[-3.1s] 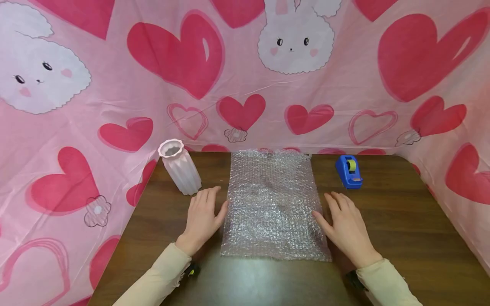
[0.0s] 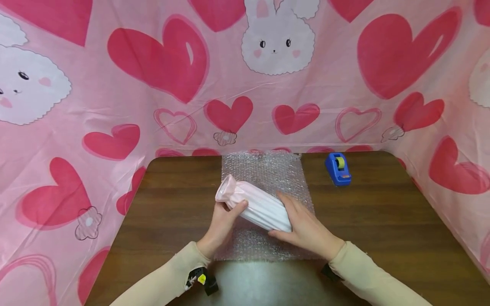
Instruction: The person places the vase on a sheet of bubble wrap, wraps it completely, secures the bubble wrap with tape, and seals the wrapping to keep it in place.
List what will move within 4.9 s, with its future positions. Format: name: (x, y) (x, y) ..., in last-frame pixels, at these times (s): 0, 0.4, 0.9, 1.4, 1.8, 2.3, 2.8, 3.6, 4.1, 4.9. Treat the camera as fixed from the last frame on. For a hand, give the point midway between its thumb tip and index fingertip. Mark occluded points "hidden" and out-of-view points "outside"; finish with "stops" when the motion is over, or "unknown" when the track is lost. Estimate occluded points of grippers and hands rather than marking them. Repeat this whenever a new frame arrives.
pink and white ribbed vase: (255, 205) (261, 207) (265, 225) (265, 235) (268, 235) (267, 235) (266, 233) (267, 223) (267, 223) (268, 219)
left hand: (242, 196) (229, 190) (244, 198) (259, 228) (267, 246) (265, 241) (265, 235) (271, 236) (271, 229) (268, 222)
right hand: (274, 216) (280, 220) (285, 230) (282, 238) (281, 237) (280, 237) (275, 243) (275, 225) (274, 224) (281, 231)

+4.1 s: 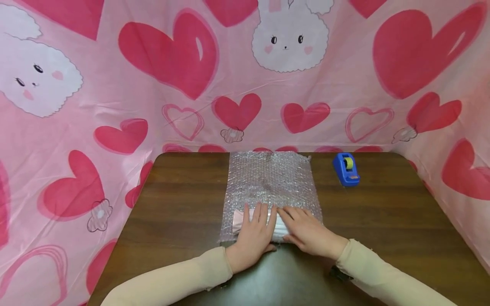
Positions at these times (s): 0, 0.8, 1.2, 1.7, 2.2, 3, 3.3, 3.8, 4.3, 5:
pink and white ribbed vase: (273, 224) (275, 220) (275, 221) (276, 220) (278, 219) (277, 215) (278, 218) (277, 220) (276, 216) (276, 214)
left hand: (277, 231) (274, 223) (275, 225) (278, 217) (277, 224) (275, 218) (275, 223) (277, 216) (278, 222) (275, 216)
right hand: (280, 225) (287, 232) (287, 224) (287, 222) (286, 222) (285, 222) (287, 227) (287, 223) (286, 220) (286, 216)

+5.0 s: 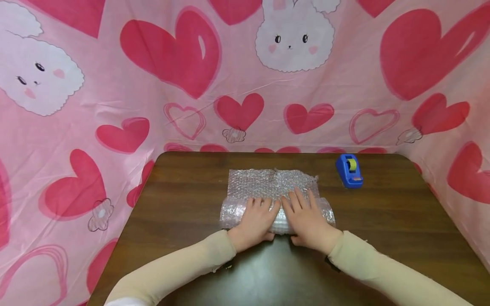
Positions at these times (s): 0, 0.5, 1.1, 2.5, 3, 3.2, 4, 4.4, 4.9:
bubble wrap sheet: (276, 202) (277, 207) (277, 210) (278, 213) (278, 213) (277, 213) (277, 211) stops
right hand: (288, 220) (287, 227) (287, 229) (283, 233) (284, 225) (282, 225) (281, 219) (283, 212) (286, 220)

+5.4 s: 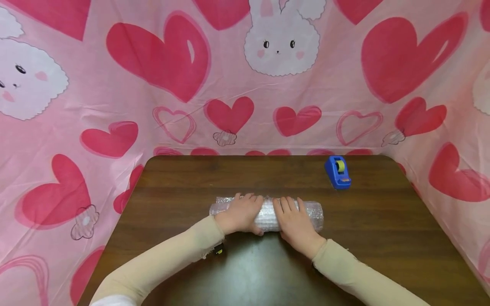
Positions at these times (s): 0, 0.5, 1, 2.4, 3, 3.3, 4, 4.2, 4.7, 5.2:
pink and white ribbed vase: (268, 215) (268, 210) (267, 205) (269, 223) (270, 220) (270, 218) (268, 211) (268, 213) (268, 212) (268, 208)
bubble wrap sheet: (268, 214) (267, 210) (267, 205) (271, 224) (269, 220) (269, 218) (268, 210) (269, 213) (268, 212) (268, 208)
left hand: (262, 218) (261, 215) (260, 210) (262, 231) (264, 224) (266, 222) (263, 215) stops
right hand: (279, 219) (278, 214) (276, 206) (280, 228) (279, 224) (278, 221) (275, 216) (275, 216) (276, 214) (271, 209)

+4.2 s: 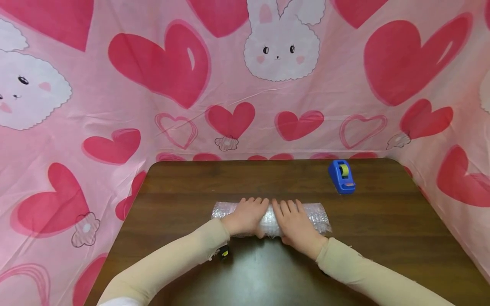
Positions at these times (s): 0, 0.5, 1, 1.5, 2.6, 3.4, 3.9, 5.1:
right hand: (277, 222) (278, 220) (273, 215) (305, 183) (356, 178) (355, 181) (354, 179) (363, 189)

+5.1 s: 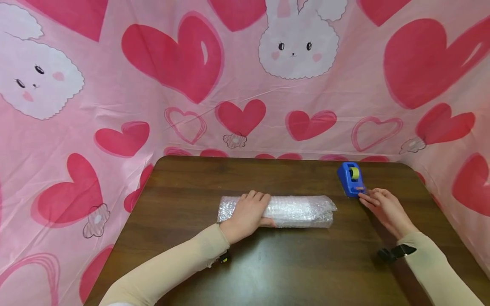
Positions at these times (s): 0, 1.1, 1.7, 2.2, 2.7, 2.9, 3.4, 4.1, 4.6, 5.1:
strip of clear tape: hidden (360, 182) (359, 188) (359, 198) (357, 198) (355, 198) (338, 185) (286, 175) (275, 190) (277, 199)
left hand: (273, 215) (273, 215) (273, 215) (273, 215) (273, 214) (274, 212) (274, 208) (273, 208) (275, 202) (278, 206)
right hand: (375, 194) (365, 184) (363, 194) (361, 197) (360, 200) (358, 199) (337, 184) (287, 174) (279, 191) (278, 199)

